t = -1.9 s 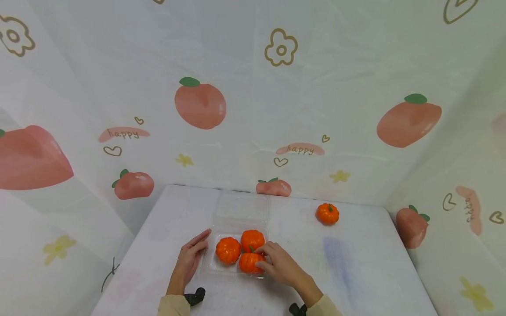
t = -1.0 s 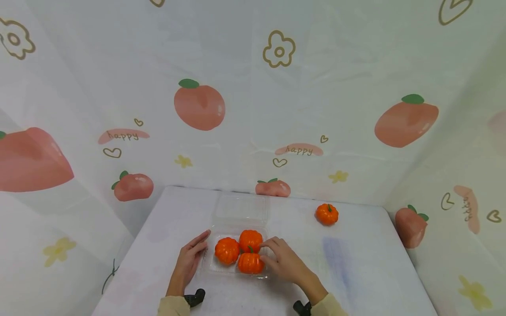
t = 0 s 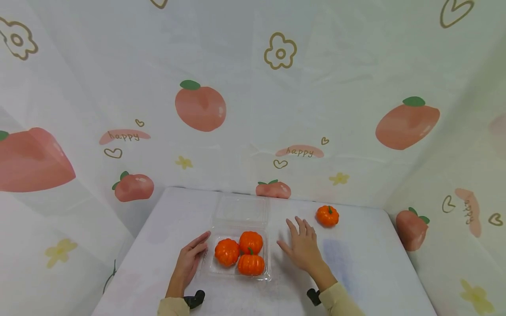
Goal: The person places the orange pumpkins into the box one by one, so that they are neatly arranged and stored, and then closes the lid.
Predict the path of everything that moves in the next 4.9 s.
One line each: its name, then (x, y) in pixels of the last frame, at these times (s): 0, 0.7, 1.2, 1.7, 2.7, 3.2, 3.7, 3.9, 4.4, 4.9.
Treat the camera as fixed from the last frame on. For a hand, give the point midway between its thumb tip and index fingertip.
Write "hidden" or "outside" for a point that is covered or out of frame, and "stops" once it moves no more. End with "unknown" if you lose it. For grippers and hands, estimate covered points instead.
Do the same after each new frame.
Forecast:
small orange pumpkin: (327, 216) (327, 216) (327, 216) (327, 215) (325, 214) (324, 213) (316, 207) (311, 206) (299, 201) (285, 200)
right hand: (281, 233) (297, 225) (314, 218) (328, 217) unknown

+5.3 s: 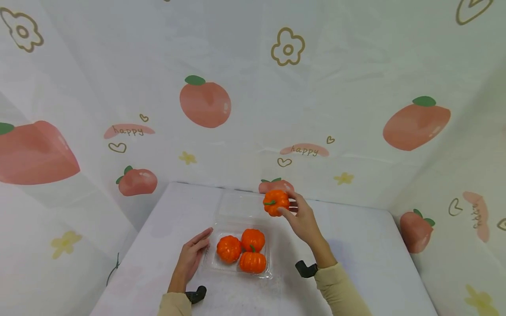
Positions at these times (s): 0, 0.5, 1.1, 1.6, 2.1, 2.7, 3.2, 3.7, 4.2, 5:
small orange pumpkin: (276, 203) (261, 205) (243, 218) (234, 227) (232, 228) (230, 232) (230, 235) stops
right hand: (280, 201) (263, 205) (245, 217) (234, 227) (231, 229) (230, 234) (233, 235) (250, 225) (266, 219) (273, 216)

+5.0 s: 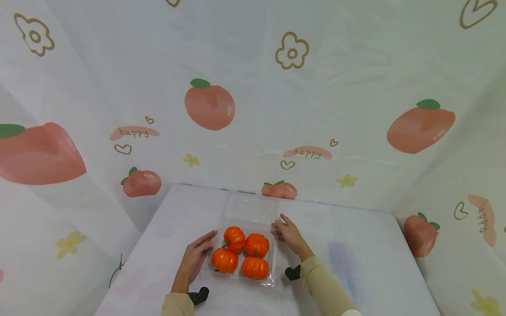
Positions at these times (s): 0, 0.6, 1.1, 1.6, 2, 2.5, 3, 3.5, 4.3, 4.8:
right hand: (276, 219) (276, 219) (278, 218) (278, 215) (278, 214) (278, 213) (278, 213) (277, 216) (279, 230) (278, 238)

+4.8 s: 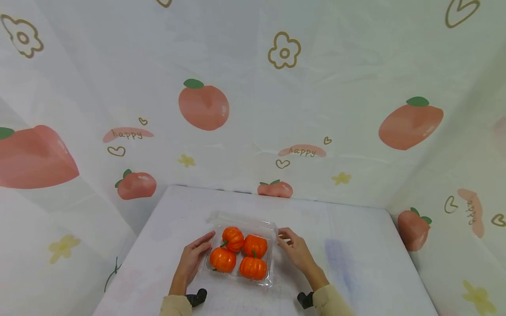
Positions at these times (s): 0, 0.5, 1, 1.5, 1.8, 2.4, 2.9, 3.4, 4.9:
clear plastic clamshell box: (241, 250) (240, 252) (241, 252) (242, 252) (243, 249) (246, 239) (249, 234) (248, 229) (250, 226)
left hand: (208, 239) (207, 242) (206, 237) (207, 239) (208, 238) (211, 232) (212, 228) (212, 238) (216, 244)
right hand: (274, 237) (272, 245) (272, 249) (271, 250) (273, 252) (276, 263) (273, 264) (271, 256) (274, 254)

